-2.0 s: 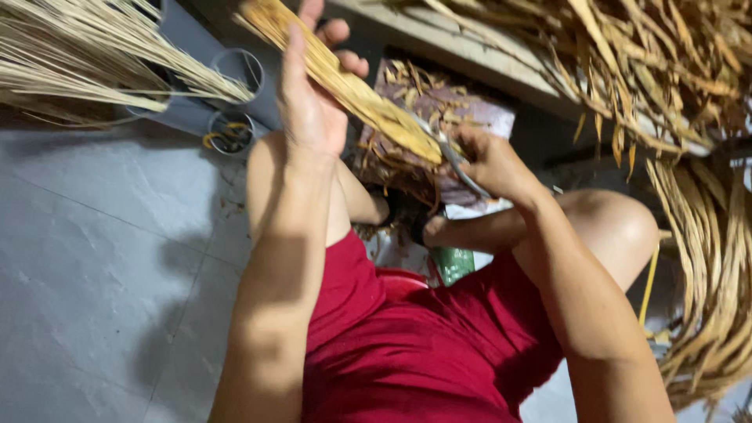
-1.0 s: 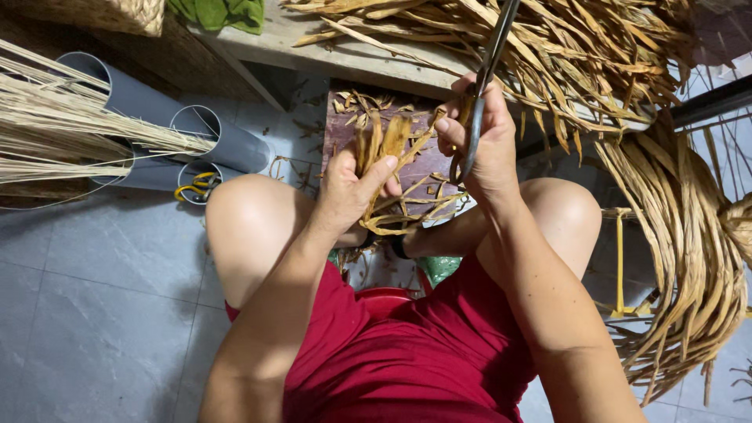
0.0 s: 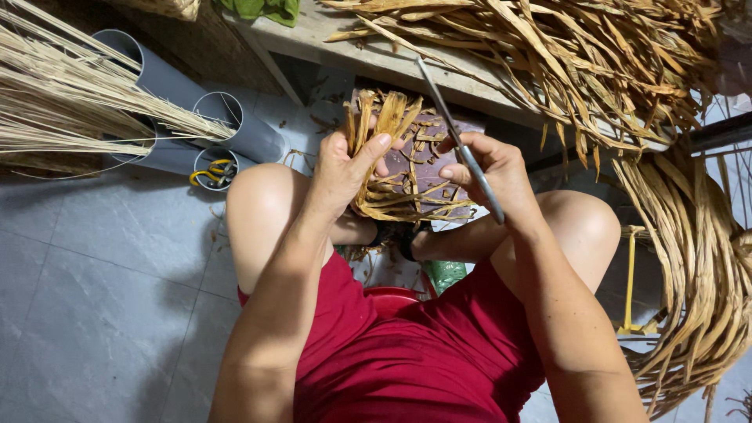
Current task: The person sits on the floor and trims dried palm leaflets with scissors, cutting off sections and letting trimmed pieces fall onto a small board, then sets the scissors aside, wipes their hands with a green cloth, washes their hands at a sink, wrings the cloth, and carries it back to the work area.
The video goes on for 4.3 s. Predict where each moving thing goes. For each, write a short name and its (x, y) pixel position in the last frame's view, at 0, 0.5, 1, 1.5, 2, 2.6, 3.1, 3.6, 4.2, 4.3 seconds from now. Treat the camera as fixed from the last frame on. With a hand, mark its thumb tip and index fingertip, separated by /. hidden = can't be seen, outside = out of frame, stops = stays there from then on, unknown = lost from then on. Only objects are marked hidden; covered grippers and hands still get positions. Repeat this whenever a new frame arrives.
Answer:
metal scissors: (459, 143) (472, 119) (494, 107) (421, 162) (409, 153) (410, 155) (436, 141) (451, 143) (459, 129) (471, 119)
bundle of dried palm leaflets: (376, 159) (409, 169) (403, 176) (382, 167) (381, 167) (381, 166) (382, 167) (391, 155) (402, 170) (400, 169)
left hand: (385, 139)/(389, 130) (413, 173)/(414, 148) (418, 161)/(416, 159) (388, 136)/(379, 135) (388, 137)/(382, 137) (388, 137)/(383, 137) (389, 139)/(391, 138) (397, 150)/(398, 138) (409, 161)/(414, 144) (416, 163)/(416, 150)
right hand: (440, 171)/(444, 149) (424, 147)/(451, 118) (444, 144)/(460, 111) (395, 182)/(423, 136) (385, 181)/(411, 149) (391, 179)/(408, 153) (401, 168)/(418, 139) (409, 160)/(433, 133) (420, 153)/(437, 126) (426, 149)/(443, 122)

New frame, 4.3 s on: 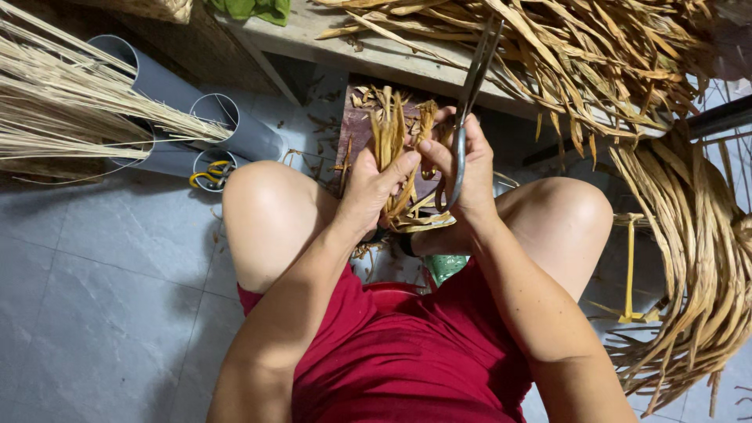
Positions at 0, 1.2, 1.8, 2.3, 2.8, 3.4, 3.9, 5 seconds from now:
metal scissors: (465, 112) (455, 134) (421, 167) (422, 166) (430, 159) (431, 160) (428, 161) (405, 148)
bundle of dried palm leaflets: (397, 165) (368, 159) (360, 159) (365, 158) (376, 160) (381, 167) (381, 165) (341, 143)
left hand: (412, 158)/(412, 145) (380, 145)/(374, 147) (369, 142)/(374, 143) (376, 149)/(379, 135) (379, 150)/(377, 129) (368, 158)/(373, 105) (369, 151)/(373, 110) (322, 109)/(343, 101)
right hand: (422, 143)/(438, 116) (431, 163)/(438, 140) (411, 202)/(418, 164) (412, 196)/(420, 160) (415, 194)/(430, 150) (421, 198)/(436, 156) (422, 191)/(432, 159) (384, 189)/(395, 149)

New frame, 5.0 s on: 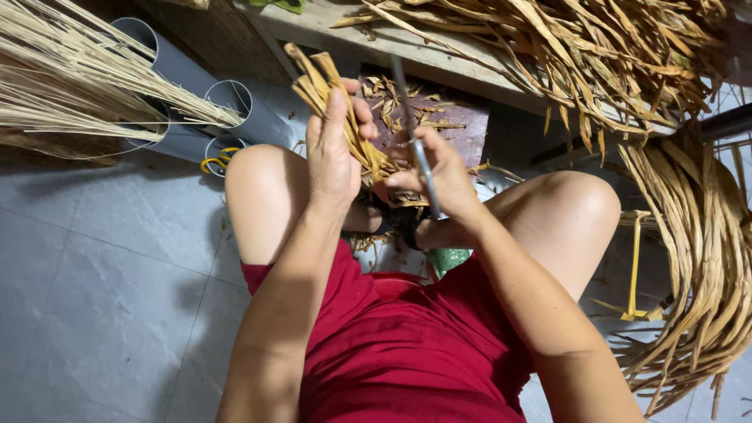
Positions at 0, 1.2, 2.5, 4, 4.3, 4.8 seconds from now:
metal scissors: (414, 141) (316, 249) (404, 259) (412, 238) stops
bundle of dried palm leaflets: (350, 132) (295, 273) (302, 211) (317, 212) stops
left hand: (333, 96)/(354, 91) (284, 198)/(306, 208) (328, 170)/(350, 167) (337, 194)/(346, 190) stops
right hand: (390, 181)/(403, 141) (341, 235)/(327, 223) (390, 275)/(392, 238) (400, 270)/(414, 227) stops

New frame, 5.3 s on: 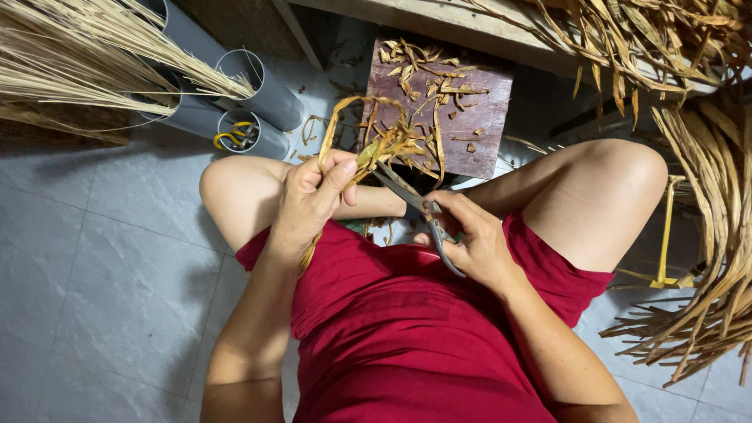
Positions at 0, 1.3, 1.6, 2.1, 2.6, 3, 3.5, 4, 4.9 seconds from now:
metal scissors: (428, 210) (458, 206) (407, 216) (432, 190) (444, 193) (455, 194) (407, 206) (416, 183) (443, 165)
bundle of dried palm leaflets: (335, 186) (306, 181) (309, 184) (302, 193) (300, 191) (300, 193) (307, 241) (321, 247) (385, 227)
left hand: (351, 167)/(361, 168) (302, 147)/(319, 151) (298, 151)/(318, 158) (308, 182)/(318, 188) (306, 184)/(317, 186) (306, 186)/(317, 188) (299, 221)/(326, 240) (318, 226)/(338, 244) (406, 223)/(387, 163)
right hand: (419, 241)/(431, 200) (442, 224)/(433, 206) (412, 234)/(387, 212) (411, 209)/(416, 172) (421, 211)/(431, 172) (437, 206)/(433, 193) (408, 221)/(388, 208) (412, 200)/(402, 195) (414, 191)/(418, 178)

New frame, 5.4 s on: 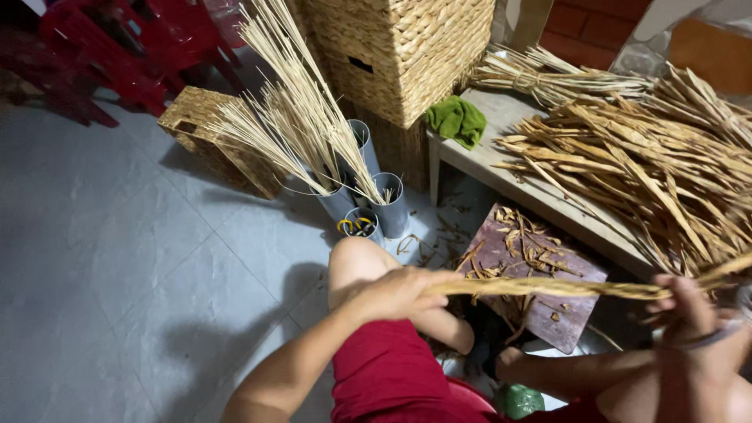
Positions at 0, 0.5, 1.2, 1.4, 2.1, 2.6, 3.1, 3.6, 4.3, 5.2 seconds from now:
metal scissors: (699, 329) (702, 318) (706, 303) outside outside (686, 353) (625, 302) (611, 322) (586, 327) (519, 251)
bundle of dried palm leaflets: (541, 287) (694, 113) hidden hidden hidden hidden hidden hidden hidden hidden
small maroon wooden stool: (531, 276) (531, 276) (531, 276) (523, 269) (521, 276) (522, 269) (520, 273) (532, 280) (518, 270) (493, 239)
left hand: (444, 303)/(463, 273) (628, 130)/(675, 61) (455, 254)/(447, 243) (469, 254)/(465, 248) (468, 259)/(462, 258) (461, 253)/(456, 251) (432, 258)/(418, 250) (469, 282)/(463, 268) (433, 240)/(439, 238) (430, 236)/(411, 237)
right hand: (686, 285)/(675, 289) outside (705, 329)/(721, 300) outside outside (670, 350)/(701, 325) (604, 323)/(630, 306) (601, 322)/(625, 313) (564, 326)/(585, 322) (492, 248)/(511, 254)

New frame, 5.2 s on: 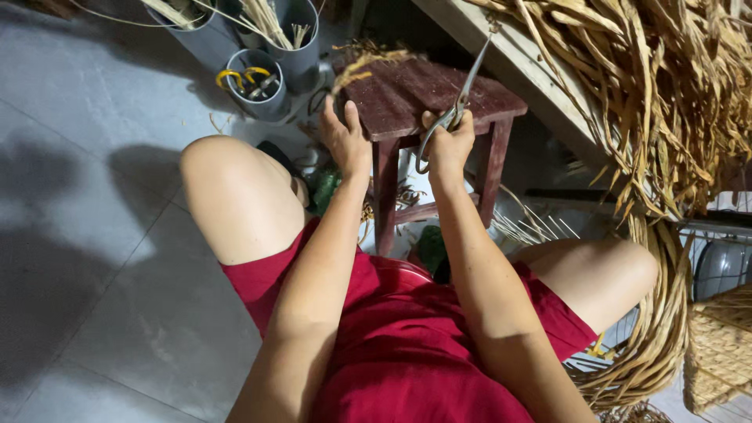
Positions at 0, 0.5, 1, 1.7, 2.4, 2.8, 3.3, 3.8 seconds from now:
metal scissors: (454, 114) (510, 154) (518, 175) (545, 206) (511, 182) (518, 157) (517, 154) (494, 169)
small maroon wooden stool: (429, 100) (451, 119) (447, 127) (489, 152) (458, 140) (455, 134) (463, 138) (463, 138)
left hand: (351, 92)/(323, 91) (420, 144)/(395, 125) (434, 173)/(400, 145) (433, 165)/(430, 165) (415, 143)/(404, 149) (368, 115)/(357, 100) (387, 143)/(387, 130) (388, 150)/(390, 136)
right hand: (425, 110)/(445, 118) (480, 154)/(495, 148) (490, 176)/(499, 172) (518, 203)/(531, 202) (494, 170)/(507, 166) (504, 150)/(528, 139) (497, 140)/(511, 135) (479, 155)/(485, 153)

